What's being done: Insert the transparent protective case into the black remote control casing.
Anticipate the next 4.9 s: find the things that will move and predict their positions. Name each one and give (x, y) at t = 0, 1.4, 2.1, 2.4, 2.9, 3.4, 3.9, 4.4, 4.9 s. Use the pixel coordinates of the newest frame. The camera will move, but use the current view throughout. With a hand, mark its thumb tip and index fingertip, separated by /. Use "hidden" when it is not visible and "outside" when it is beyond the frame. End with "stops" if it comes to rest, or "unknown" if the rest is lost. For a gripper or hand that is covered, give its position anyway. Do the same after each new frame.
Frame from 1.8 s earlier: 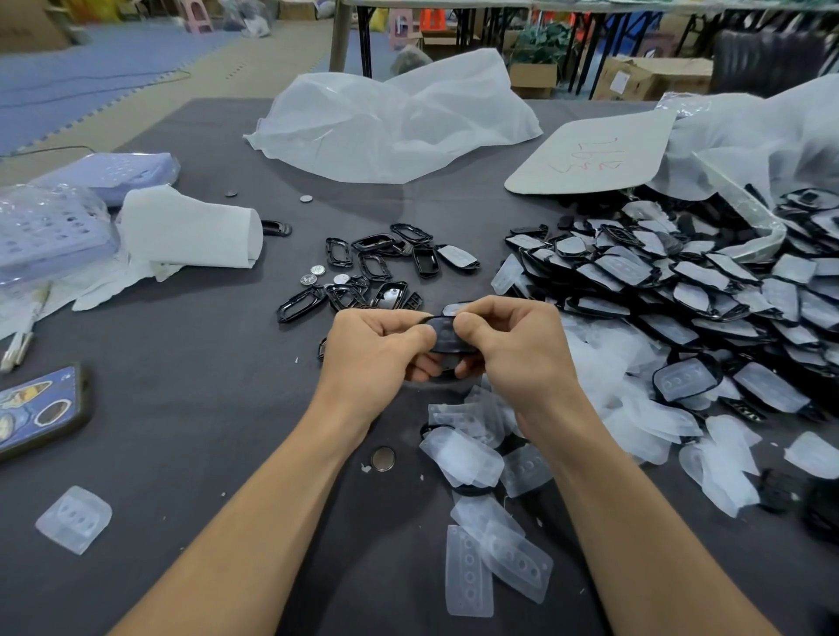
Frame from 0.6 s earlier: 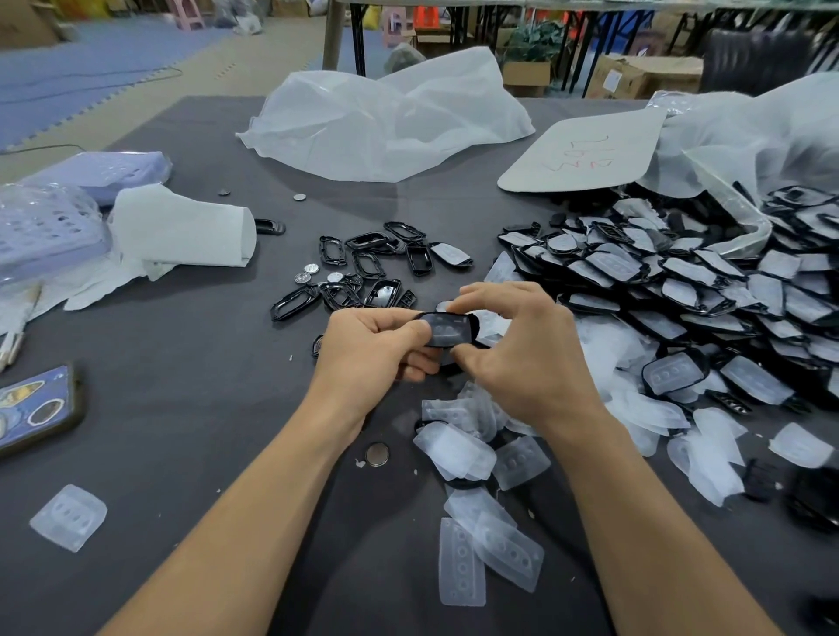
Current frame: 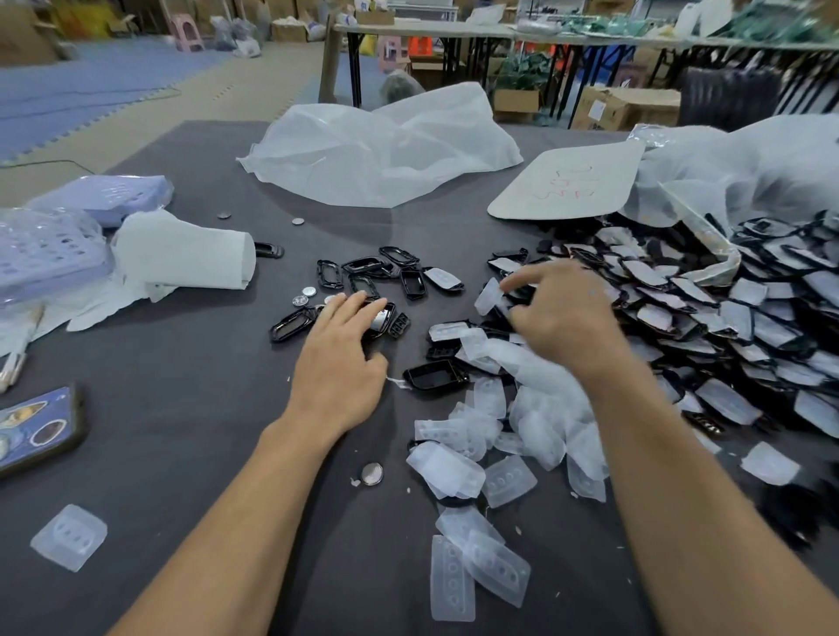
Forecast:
glossy black remote casing frame: hidden (392, 333) (381, 326) (380, 330) (338, 250) stops
glossy black remote casing frame: hidden hidden hidden hidden (337, 320) (367, 320) (386, 332) (398, 334) (407, 329)
small black button insert: hidden (434, 329) (436, 323) (441, 318) (428, 333) (425, 317) (431, 318) (415, 319) (419, 325)
left hand: (369, 352)/(383, 299) (382, 335)/(379, 310) (378, 325)/(374, 318) (375, 325)/(375, 310) (325, 336)/(328, 308) (359, 322)/(336, 280) (383, 332)/(377, 313) (392, 333)/(369, 295) (408, 338)/(409, 313)
right hand: (523, 311)/(498, 287) (450, 332)/(436, 321) (447, 315)/(440, 314) (452, 311)/(448, 308) (436, 321)/(436, 318) (443, 319)/(427, 304) (441, 320)/(436, 313) (427, 323)/(429, 323) (429, 322)/(430, 319)

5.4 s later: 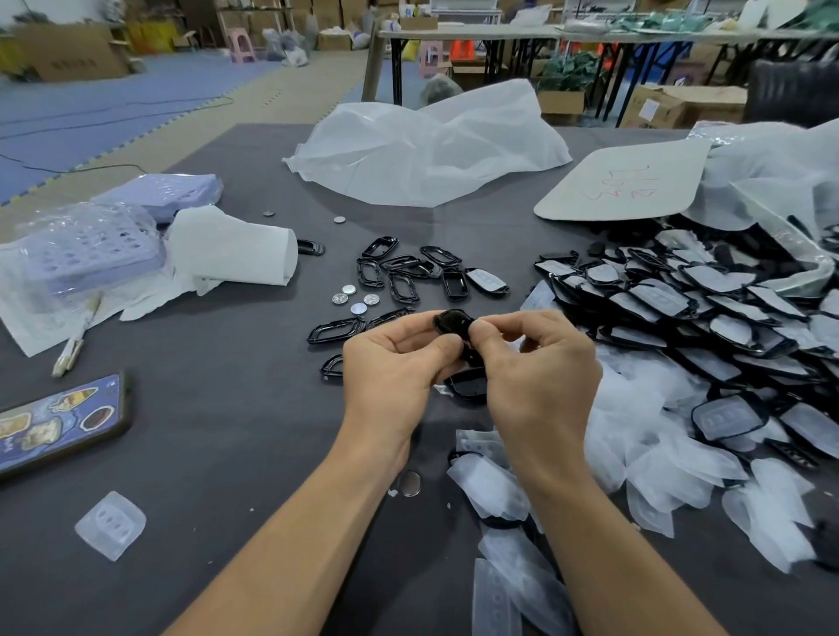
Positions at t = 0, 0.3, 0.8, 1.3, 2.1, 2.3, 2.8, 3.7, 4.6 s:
glossy black remote casing frame: (458, 333) (458, 333) (465, 356) (464, 360) (467, 357) (455, 353) (435, 346) (432, 343) (435, 368)
small black button insert: (459, 325) (457, 325) (465, 347) (459, 348) (463, 350) (453, 351) (436, 342) (434, 339) (435, 365)
translucent silicone protective cover: hidden hidden hidden hidden hidden hidden (478, 423) (514, 370) (493, 351)
left hand: (459, 344)/(464, 321) (457, 346)/(464, 319) (457, 343)/(465, 329) (457, 356)/(459, 344) (455, 354)/(464, 346) (439, 355)/(450, 343) (421, 345)/(426, 337) (419, 342)/(429, 334) (420, 370)/(433, 358)
right hand: (475, 321)/(474, 325) (461, 334)/(460, 331) (459, 368)/(464, 361) (460, 353)/(461, 348) (470, 348)/(464, 348) (476, 337)/(472, 356) (483, 428)/(494, 426) (510, 358)/(513, 359) (500, 351)/(512, 358)

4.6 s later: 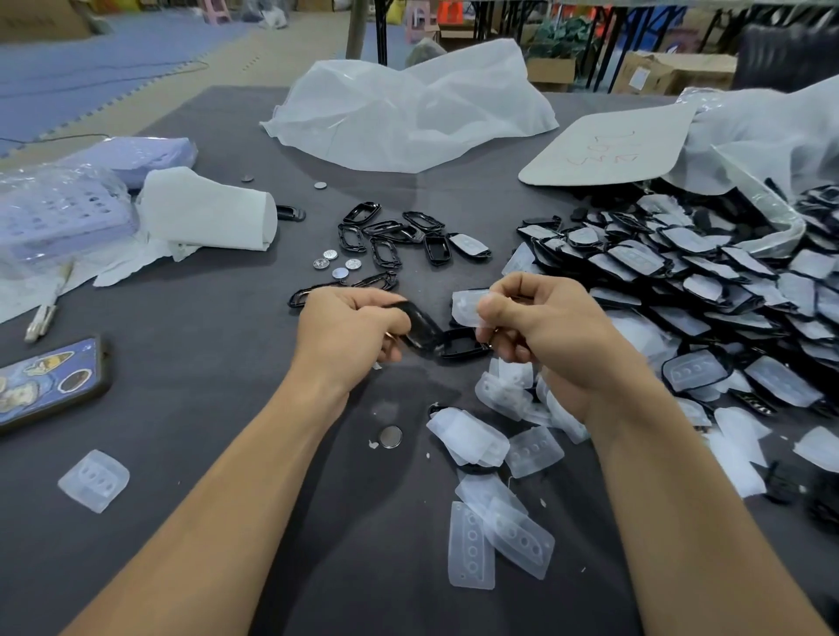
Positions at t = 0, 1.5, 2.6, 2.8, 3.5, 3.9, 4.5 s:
glossy black remote casing frame: (414, 325) (408, 367) (410, 366) (427, 381) (419, 325) (420, 326) (429, 341)
small black button insert: (416, 325) (408, 366) (412, 366) (427, 380) (422, 325) hidden hidden
translucent silicone protective cover: (472, 308) (448, 299) (453, 313) (448, 316) (461, 301) (446, 321) (430, 338)
left hand: (401, 330)/(413, 317) (386, 285)/(388, 288) (383, 358)/(407, 329) (386, 370)/(403, 354) (405, 337)/(416, 328) (398, 332)/(419, 312) (397, 373)/(431, 329)
right hand: (478, 309)/(490, 314) (457, 288)/(468, 307) (454, 307)/(456, 305) (448, 313)/(451, 316) (464, 300)/(467, 305) (448, 316)/(448, 319) (434, 332)/(436, 341)

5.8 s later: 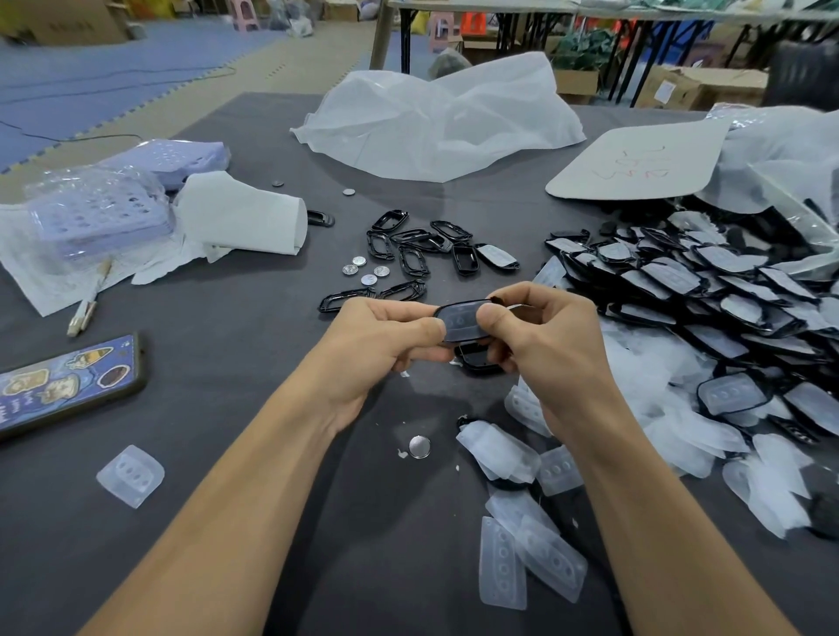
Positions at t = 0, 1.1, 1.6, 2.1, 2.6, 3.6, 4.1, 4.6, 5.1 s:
glossy black remote casing frame: (465, 321) (465, 328) (465, 328) (476, 334) (592, 292) stops
translucent silicone protective cover: (464, 320) (465, 326) (465, 326) (476, 333) (592, 289) stops
glossy black remote casing frame: (401, 292) (401, 292) (401, 292) (401, 292) (405, 294) (397, 290) (347, 270) (400, 282) (448, 304)
left hand: (438, 331)/(456, 325) (449, 321)/(466, 312) (449, 322)/(464, 320) (461, 321)/(469, 321) (398, 303)/(417, 297) (376, 286)/(389, 278) (329, 279)/(336, 277) (379, 286)/(392, 283) (421, 326)/(438, 293)
right hand: (480, 310)/(486, 316) (469, 326)/(467, 320) (492, 339)/(473, 320) (478, 355)/(463, 314) (578, 311)/(613, 245) (596, 344)/(575, 291) (494, 319)/(483, 317) (487, 278)/(480, 276) (485, 313)/(481, 288)

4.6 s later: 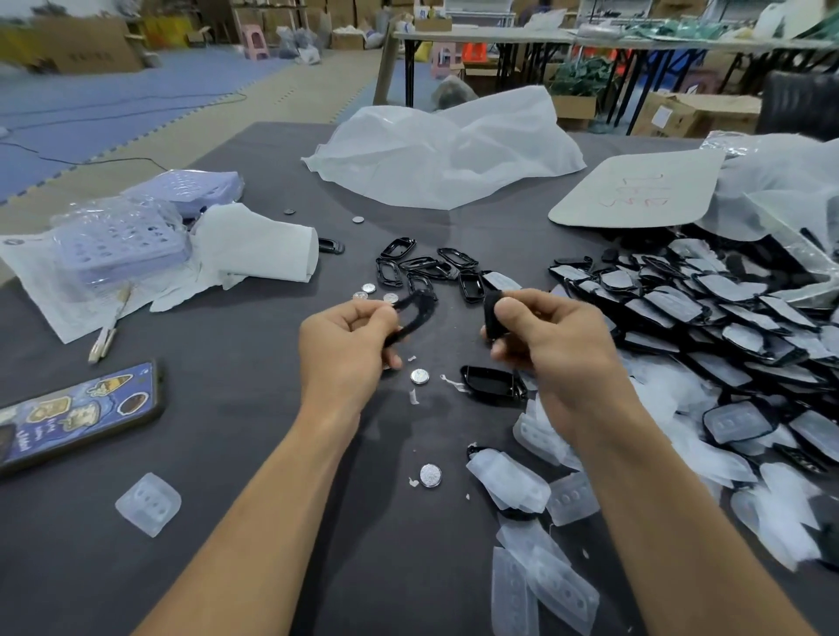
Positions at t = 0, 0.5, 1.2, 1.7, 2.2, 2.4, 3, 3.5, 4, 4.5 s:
glossy black remote casing frame: (410, 312) (457, 332) (468, 335) (473, 337) (475, 334) (482, 343) (479, 350) (469, 346) (471, 355) (468, 337)
small black button insert: (494, 313) (491, 325) (505, 318) (514, 329) (501, 331) (483, 339) (476, 346) (464, 343) (468, 351) (466, 336)
left hand: (389, 314)/(402, 313) (429, 353)/(446, 322) (444, 358)/(452, 330) (444, 358)/(456, 329) (446, 353)/(452, 323) (452, 355)/(462, 332) (465, 361)/(478, 340) (454, 346)/(467, 338) (458, 347)/(462, 342) (458, 335)/(462, 320)
right hand: (494, 308)/(487, 307) (492, 342)/(489, 318) (503, 308)/(509, 324) (516, 325)/(522, 319) (504, 331)/(508, 318) (492, 333)/(492, 325) (487, 335)/(487, 335) (470, 337)/(475, 333) (463, 356)/(471, 349) (473, 331)/(470, 341)

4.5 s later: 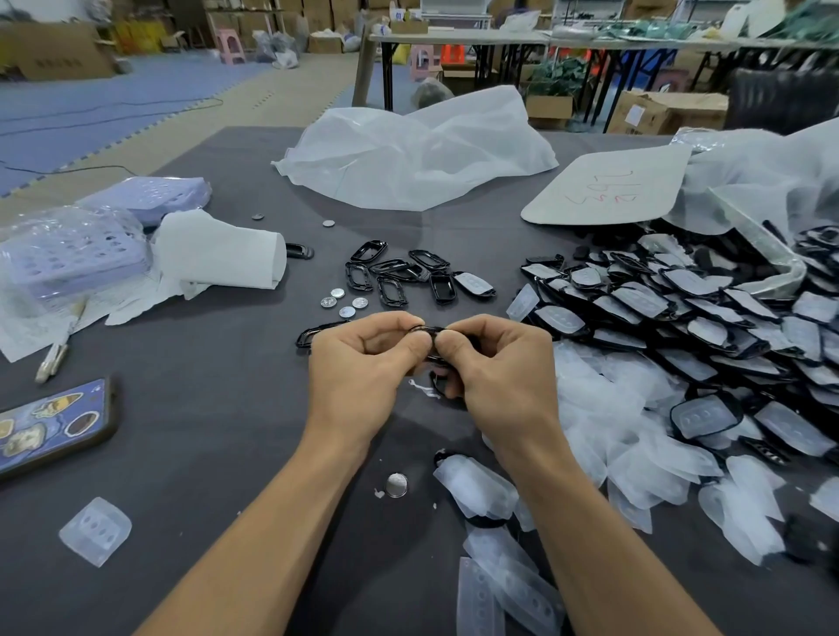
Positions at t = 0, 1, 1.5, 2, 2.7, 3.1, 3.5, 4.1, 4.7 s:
glossy black remote casing frame: (431, 342) (403, 333) (391, 326) (398, 335) (437, 355) (438, 362) (451, 371) (470, 363) (468, 369)
small black button insert: (431, 341) (405, 333) (393, 326) (400, 333) (441, 356) (441, 362) (454, 371) hidden hidden
translucent silicone protective cover: hidden hidden hidden hidden (531, 357) (493, 357) (501, 356) (476, 359) (467, 365)
left hand: (424, 340)/(427, 325) (396, 345)/(396, 326) (380, 344)/(391, 320) (387, 349)/(401, 327) (419, 366)/(443, 346) (420, 371)/(432, 355) (437, 375)/(449, 362) (455, 403)/(482, 353) (466, 406)/(485, 364)
right hand: (440, 336)/(436, 345) (556, 350)/(550, 358) (556, 444)/(555, 430) (574, 428)/(572, 421) (545, 358)/(552, 366) (502, 359)/(507, 367) (503, 366)/(519, 364) (489, 364)/(500, 371) (480, 362)/(486, 382)

